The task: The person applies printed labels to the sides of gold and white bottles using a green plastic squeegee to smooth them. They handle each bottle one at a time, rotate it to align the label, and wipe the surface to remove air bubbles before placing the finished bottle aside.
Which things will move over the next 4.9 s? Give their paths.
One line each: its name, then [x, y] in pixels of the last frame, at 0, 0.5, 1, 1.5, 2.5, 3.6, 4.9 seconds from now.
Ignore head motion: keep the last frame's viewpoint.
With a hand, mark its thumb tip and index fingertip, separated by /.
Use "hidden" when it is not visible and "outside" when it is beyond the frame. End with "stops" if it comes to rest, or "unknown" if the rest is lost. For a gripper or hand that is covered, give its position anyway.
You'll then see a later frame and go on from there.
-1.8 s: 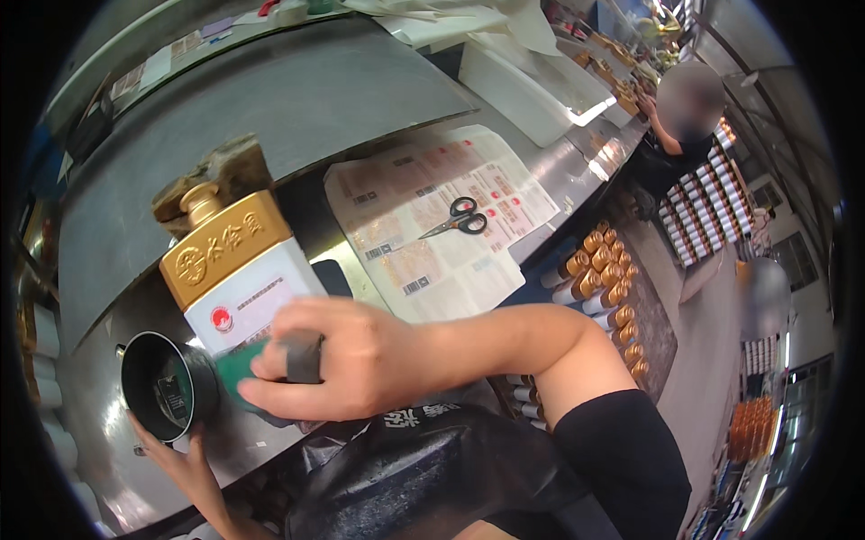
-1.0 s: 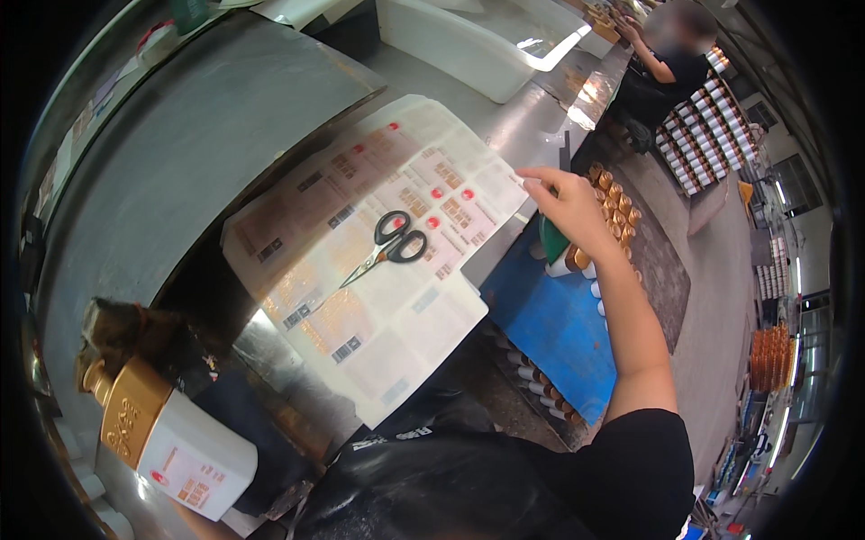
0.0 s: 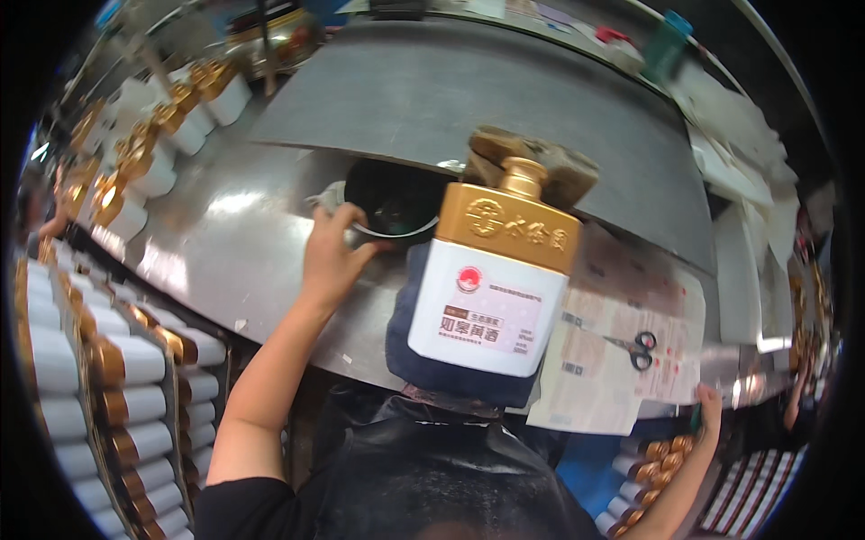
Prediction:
green plastic squeegee: [696, 420] [675, 421] [685, 411] [593, 280] [598, 278] [619, 276] [582, 389]
metal cup: [392, 198] [314, 187] [324, 185] [339, 182] stops
left hand: [376, 246]/[360, 220] [291, 209]/[275, 179] [365, 197]/[380, 172] [483, 158]/[490, 153] [499, 208]/[491, 171] [475, 230]/[491, 196] [546, 250]/[526, 198]
right hand: [699, 386]/[695, 390] [688, 387]/[684, 393] [702, 367]/[704, 371] [543, 202]/[545, 207] [547, 210]/[555, 210] [582, 222]/[589, 208] [576, 337]/[574, 332]

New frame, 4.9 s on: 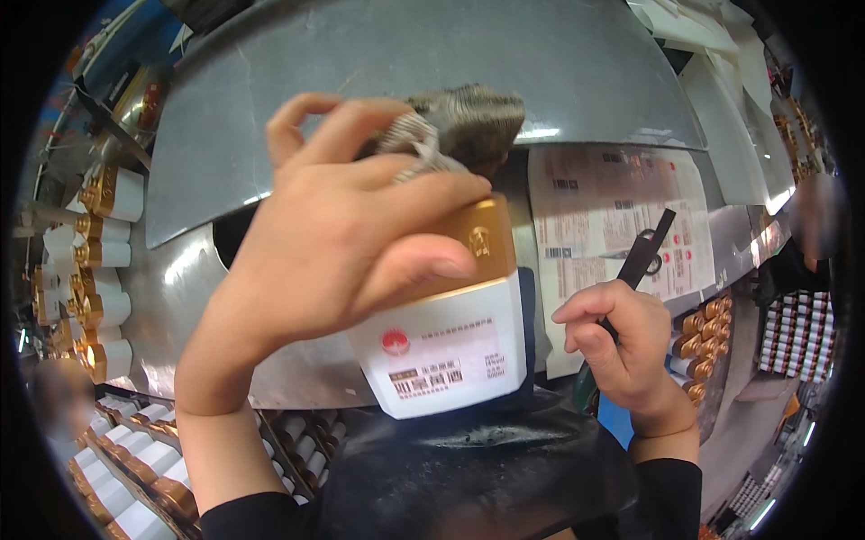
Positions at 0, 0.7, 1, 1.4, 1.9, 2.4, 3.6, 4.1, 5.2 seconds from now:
gold and white bottle: [439, 308] [439, 308] [439, 308] [439, 308] [439, 308] [439, 308] [404, 368] [661, 389] hidden
green plastic squeegee: [585, 389] [501, 475] [496, 480] [494, 488] [495, 490] [705, 253] [589, 352] [669, 453] [674, 325]
left hand: [479, 301]/[445, 177] [304, 376]/[293, 306] [305, 376]/[299, 313] [312, 382]/[303, 324] [316, 382]/[305, 326] [318, 357]/[322, 226] [252, 448]/[297, 199] [255, 329]/[290, 164] [214, 296]/[211, 266]
right hand: [565, 329]/[563, 316] [479, 412]/[469, 410] [475, 411]/[465, 408] [474, 417]/[470, 413] [476, 426]/[465, 418] [720, 186]/[682, 204] [494, 312]/[489, 270] [689, 406]/[677, 411] [677, 278]/[678, 260]

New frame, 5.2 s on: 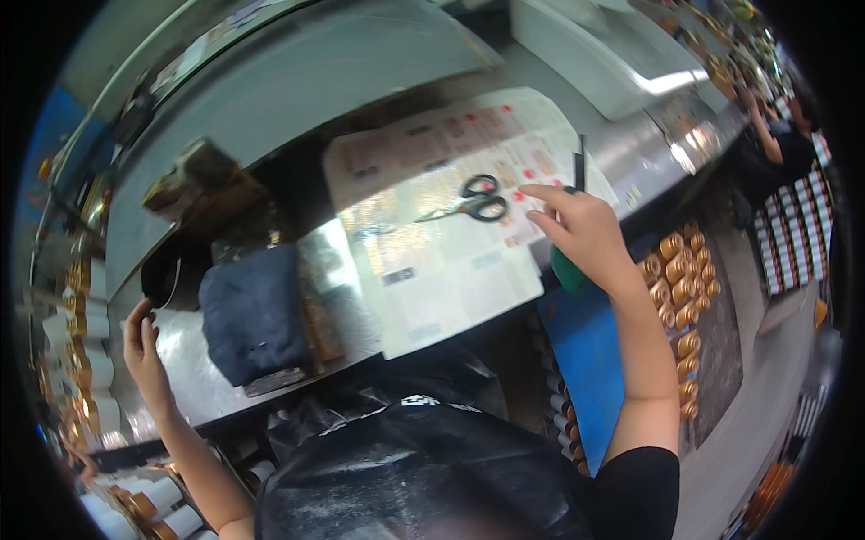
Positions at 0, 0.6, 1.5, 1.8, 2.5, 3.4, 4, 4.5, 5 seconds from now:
gold and white bottle: hidden hidden hidden hidden hidden hidden hidden [84, 285] [104, 285]
green plastic squeegee: [568, 270] [566, 260] [220, 344] [175, 355] hidden [398, 392] [387, 399] [430, 316] [435, 290]
metal cup: [173, 274] [188, 275] [194, 327] [196, 301] [216, 249] hidden hidden hidden hidden
black-handled scissors: [469, 202] [441, 203] [172, 332] [139, 320] hidden hidden hidden hidden hidden
left hand: [144, 321]/[143, 303] [189, 315]/[170, 298] [205, 380]/[189, 369] [202, 352]/[186, 341] [202, 290]/[191, 283] [266, 216]/[269, 207] [237, 229]/[236, 244] [107, 321]/[105, 318] [102, 281]/[97, 284]
right hand: [543, 216]/[538, 197] [501, 216]/[503, 190] [191, 325]/[188, 302] [160, 333]/[159, 315] [105, 413]/[119, 403] [340, 365]/[364, 282] [340, 382]/[356, 322] [399, 220]/[400, 231] [437, 185]/[433, 205]

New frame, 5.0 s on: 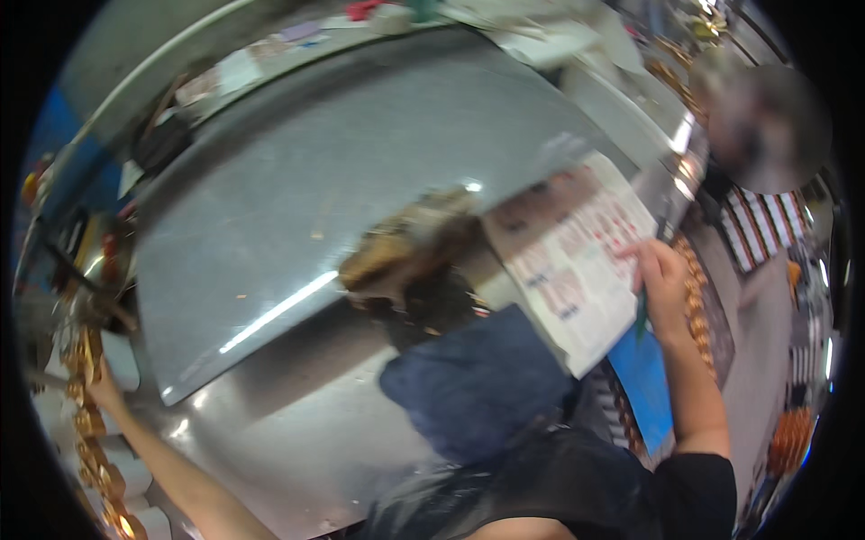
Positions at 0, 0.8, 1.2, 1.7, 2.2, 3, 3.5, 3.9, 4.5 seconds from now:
gold and white bottle: [108, 359] [418, 368] [412, 337] [483, 350] [487, 366] [477, 358] stops
green plastic squeegee: [642, 315] [611, 366] [632, 368] [659, 369] [636, 369] [573, 368] [580, 362] [585, 372] [576, 364]
clear label with barcode: hidden [559, 300] [588, 324] [615, 334] [499, 368] [498, 385] stops
left hand: [104, 353]/[95, 356] [308, 387]/[309, 354] [328, 335]/[334, 308] [491, 429]/[520, 403] [504, 414]/[407, 371] [456, 374]/[367, 324] [452, 358]/[365, 308] [472, 386]/[365, 325] [456, 374]/[371, 329]
right hand: [641, 247]/[623, 259] [579, 338]/[572, 307] [607, 361]/[604, 326] [630, 339]/[627, 334] [543, 397]/[527, 393] [514, 341]/[504, 255] [520, 337]/[501, 256] [524, 360]/[504, 261] [515, 345]/[498, 257]

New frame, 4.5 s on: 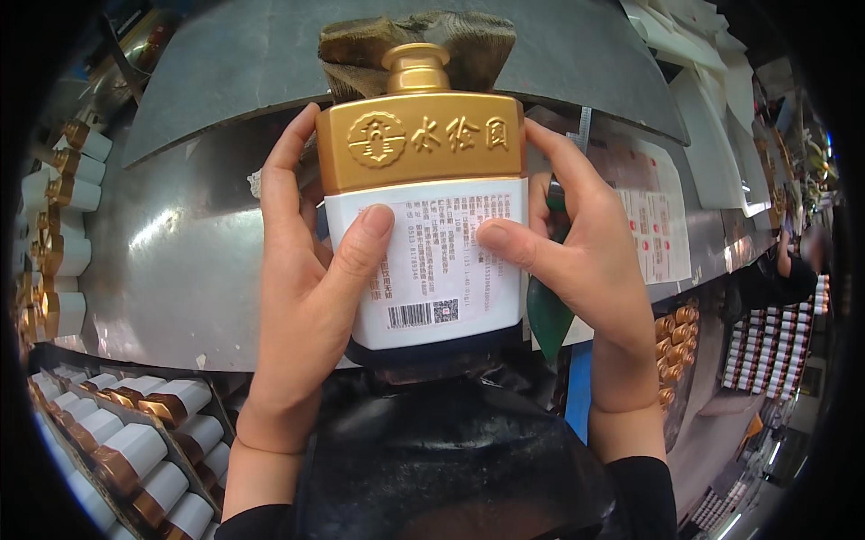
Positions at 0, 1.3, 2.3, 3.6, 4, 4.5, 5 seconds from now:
gold and white bottle: [423, 209] [423, 211] [420, 211] [397, 230] [433, 213] [384, 194] [412, 179]
green plastic squeegee: [547, 310] [547, 300] [632, 150] [390, 193] [544, 7] [549, 119] [692, 291]
left hand: [382, 204]/[324, 122] [375, 211]/[324, 120] [427, 326]/[321, 152] [243, 283]/[308, 183] [414, 370]/[332, 210] [389, 324]/[384, 244] [365, 282]/[323, 183]
right hand: [485, 236]/[516, 133] [488, 215]/[516, 134] [666, 142]/[633, 114] [462, 240]/[415, 211] outside [463, 11]/[459, 4] [695, 246]/[694, 234]

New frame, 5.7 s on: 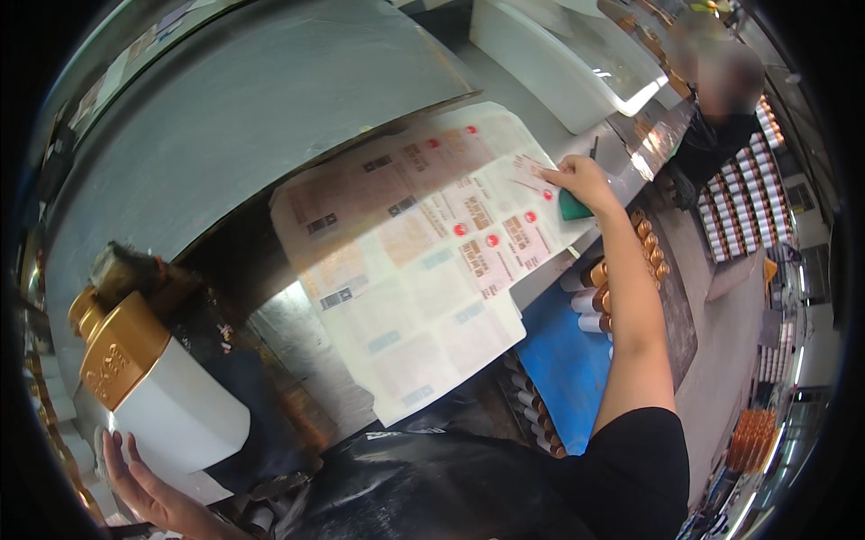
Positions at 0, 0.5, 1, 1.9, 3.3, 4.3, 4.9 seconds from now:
gold and white bottle: [160, 381] [159, 384] [147, 401] [147, 401] [157, 387] [163, 382] [166, 378]
green plastic squeegee: [573, 205] [601, 226] [266, 502] hidden [273, 457] hidden [314, 523]
clear label with red logo: [537, 181] [545, 170] [177, 450] [209, 492] [173, 427] [180, 408] [183, 406]
left hand: [129, 459]/[101, 434] [218, 485]/[119, 407] [154, 466]/[116, 404] [204, 481]/[184, 474] [162, 433]/[99, 364] [173, 418]/[173, 388] [186, 422]/[188, 400]
right hand: [546, 174]/[562, 176] [567, 153]/[570, 150] [187, 429]/[196, 419] [240, 513]/[201, 464] [212, 410]/[189, 303] [292, 467]/[272, 464] [281, 470]/[269, 466]

